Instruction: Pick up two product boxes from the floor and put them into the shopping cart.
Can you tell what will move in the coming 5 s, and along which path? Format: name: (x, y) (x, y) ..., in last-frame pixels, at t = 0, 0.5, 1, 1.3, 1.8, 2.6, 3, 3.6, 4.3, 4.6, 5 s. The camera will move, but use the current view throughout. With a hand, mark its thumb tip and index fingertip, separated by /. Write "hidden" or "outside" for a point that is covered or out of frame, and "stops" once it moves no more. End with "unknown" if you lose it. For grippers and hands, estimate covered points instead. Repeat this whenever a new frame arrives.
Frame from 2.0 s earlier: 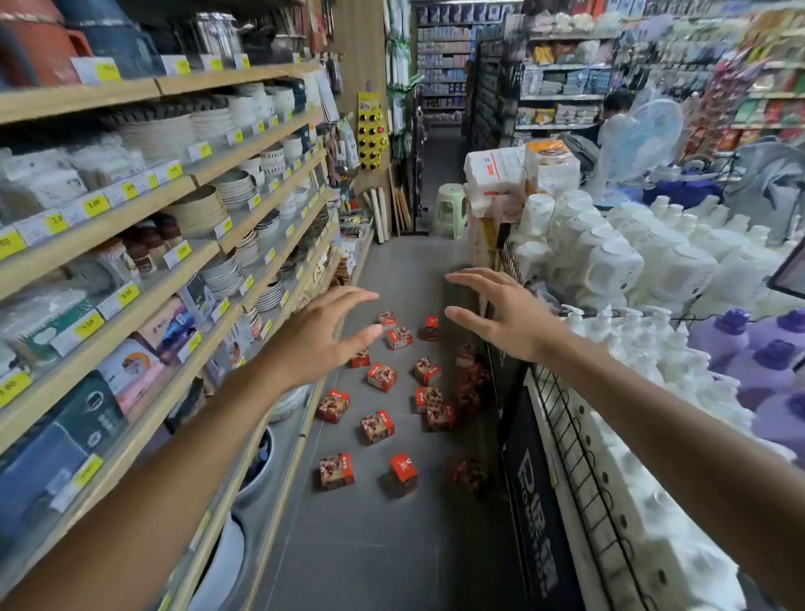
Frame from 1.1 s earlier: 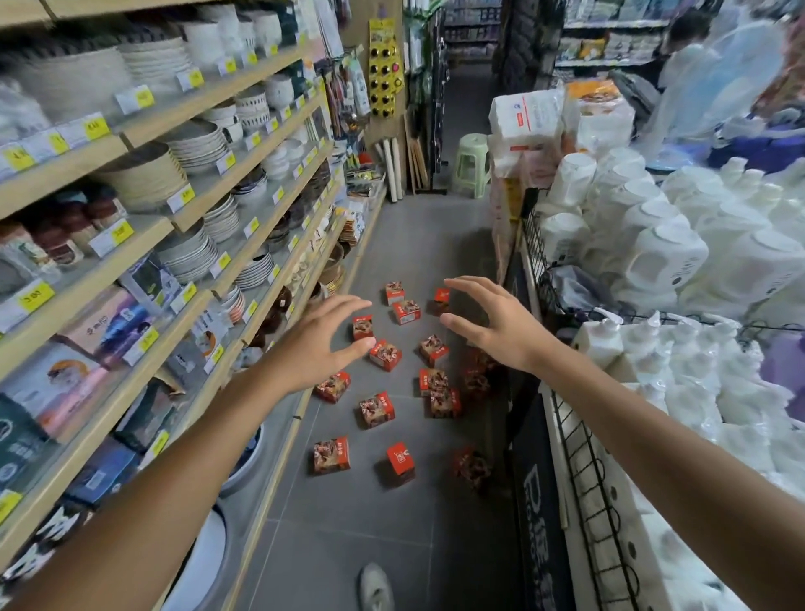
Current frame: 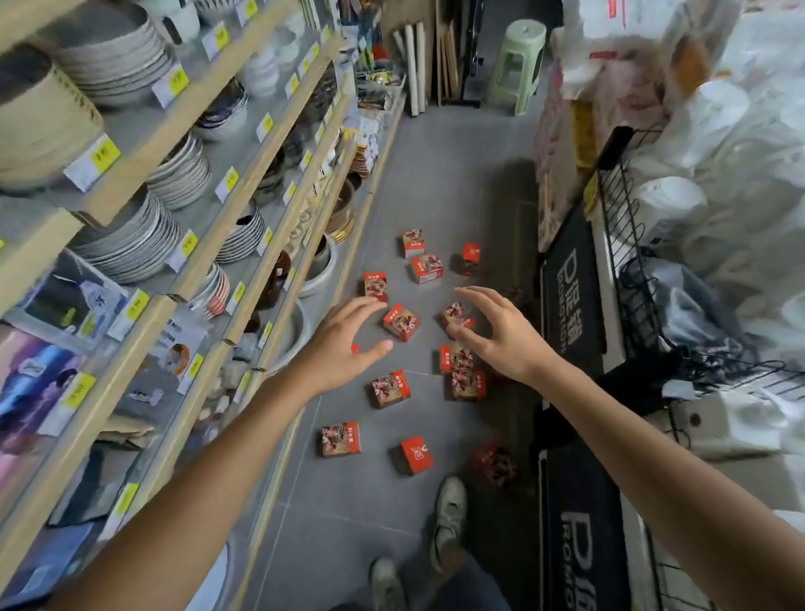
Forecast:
red food box: (416, 455) (416, 455) (416, 455) (416, 455) (416, 455) (392, 427) (389, 429) (393, 412) (388, 332) (376, 258) (350, 193)
red food box: (340, 438) (340, 438) (340, 438) (340, 438) (340, 438) (340, 443) (340, 443) (349, 422) (325, 329) (283, 254) (232, 204)
left hand: (390, 339)/(386, 301) (391, 341)/(383, 320) (376, 398)/(371, 384) (377, 426)/(373, 414) (372, 444)/(368, 434) (337, 440)/(313, 452) (340, 438)/(326, 451) (357, 423)/(327, 419) (335, 340)/(304, 318) (298, 265)/(250, 237) (250, 222)/(186, 178)
right hand: (449, 323)/(456, 289) (429, 331)/(432, 309) (403, 399)/(408, 379) (403, 431)/(408, 411) (398, 458)/(409, 432) (384, 433)/(391, 412) (385, 435)/(388, 413) (390, 420)/(392, 398) (382, 338)/(387, 311) (369, 260)/(379, 232) (339, 199)/(353, 158)

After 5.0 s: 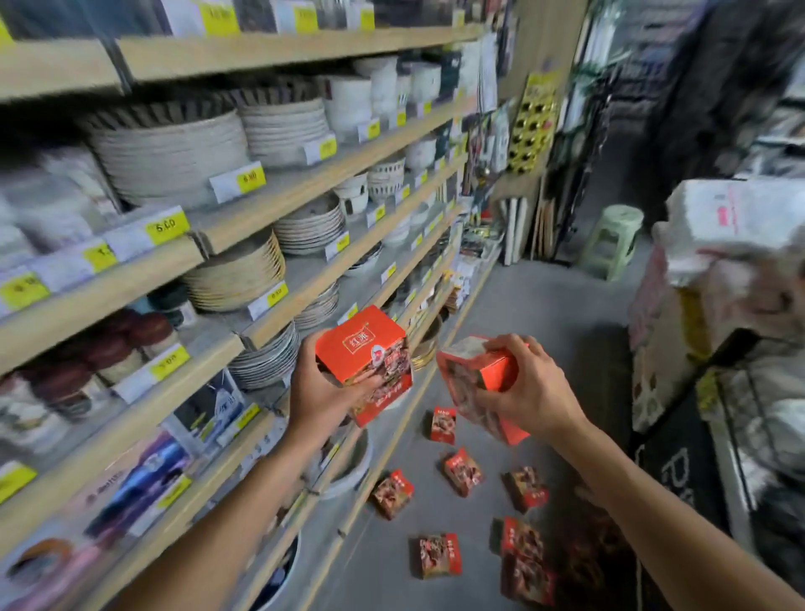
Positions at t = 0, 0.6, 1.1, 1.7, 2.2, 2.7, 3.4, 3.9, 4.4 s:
red food box: (482, 384) (417, 375) (137, 594) hidden hidden hidden hidden outside outside
red food box: (367, 362) (287, 410) outside hidden hidden hidden hidden hidden hidden
left hand: (381, 385)/(340, 337) (316, 428)/(246, 383) outside unknown
right hand: (474, 393)/(487, 348) (420, 385)/(415, 330) outside/(92, 546) unknown

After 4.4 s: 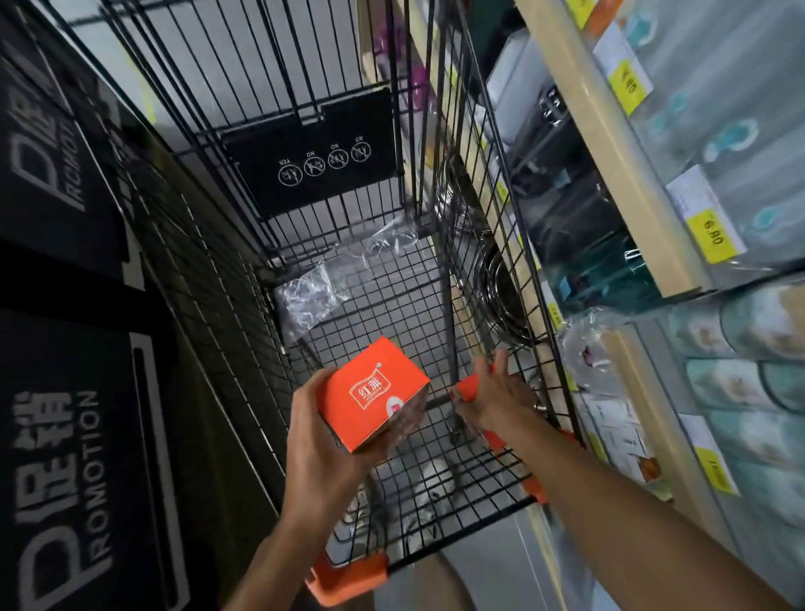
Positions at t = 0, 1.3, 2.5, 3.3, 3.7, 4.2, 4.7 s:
red food box: (475, 403) (501, 404) (501, 404) (501, 404) (501, 404) (501, 404) hidden
red food box: (374, 396) (430, 406) (455, 436) (455, 436) (455, 436) (455, 436) hidden
left hand: (405, 447)/(340, 370) (467, 431)/(413, 410) (349, 158)/outside unknown
right hand: (457, 402)/(477, 358) (496, 374)/(506, 307) (534, 153)/outside unknown

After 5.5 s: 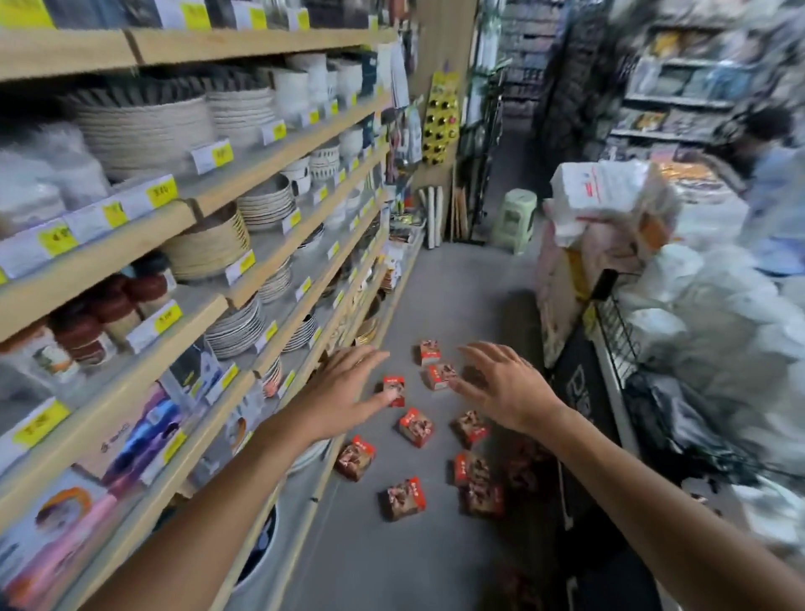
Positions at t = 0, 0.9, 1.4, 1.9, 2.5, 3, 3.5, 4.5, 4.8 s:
red food box: (484, 499) (484, 499) (484, 499) (484, 499) (484, 499) (482, 500) (474, 496) (444, 481) (448, 454)
red food box: (405, 499) (405, 499) (405, 499) (405, 499) (405, 499) (405, 499) (412, 500) (411, 502) (405, 481)
left hand: (392, 392)/(387, 351) (515, 332)/(511, 313) (497, 364)/(492, 352) (472, 434)/(469, 421) (466, 476)/(465, 461) (456, 487)/(454, 471) (419, 502)/(408, 479) (414, 503)/(399, 477) (416, 481)/(404, 449)
right hand: (449, 379)/(457, 350) (553, 337)/(562, 322) (531, 372)/(540, 363) (506, 445)/(516, 439) (482, 496)/(498, 478) (482, 517)/(488, 484) (475, 516)/(485, 484) (441, 499)/(453, 468) (444, 470)/(462, 440)

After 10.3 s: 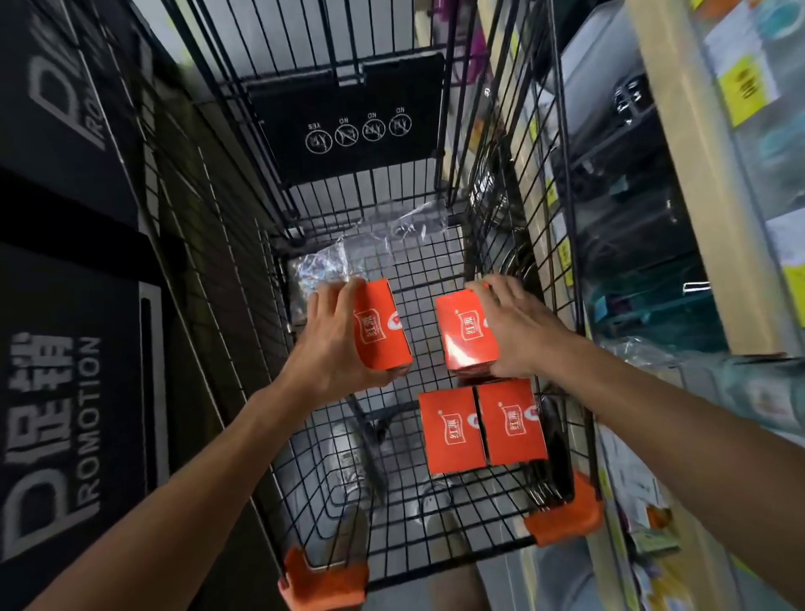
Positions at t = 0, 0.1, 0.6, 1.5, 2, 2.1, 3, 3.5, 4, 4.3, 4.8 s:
red food box: (468, 330) (473, 338) (484, 351) (484, 350) (484, 350) (484, 350) (484, 350) (484, 350) hidden hidden hidden
red food box: (379, 326) (380, 329) (393, 339) (450, 353) (453, 366) (453, 366) (453, 366) (453, 366) hidden hidden hidden
left hand: (408, 378)/(359, 275) (408, 379)/(361, 278) (407, 391)/(379, 289) (457, 405)/(442, 308) (460, 376)/(438, 285) (447, 353)/(435, 256) unknown
right hand: (481, 374)/(469, 277) (493, 378)/(473, 289) (530, 363)/(482, 299) (482, 344)/(482, 266) (487, 334)/(486, 245) (487, 321)/(490, 221) unknown

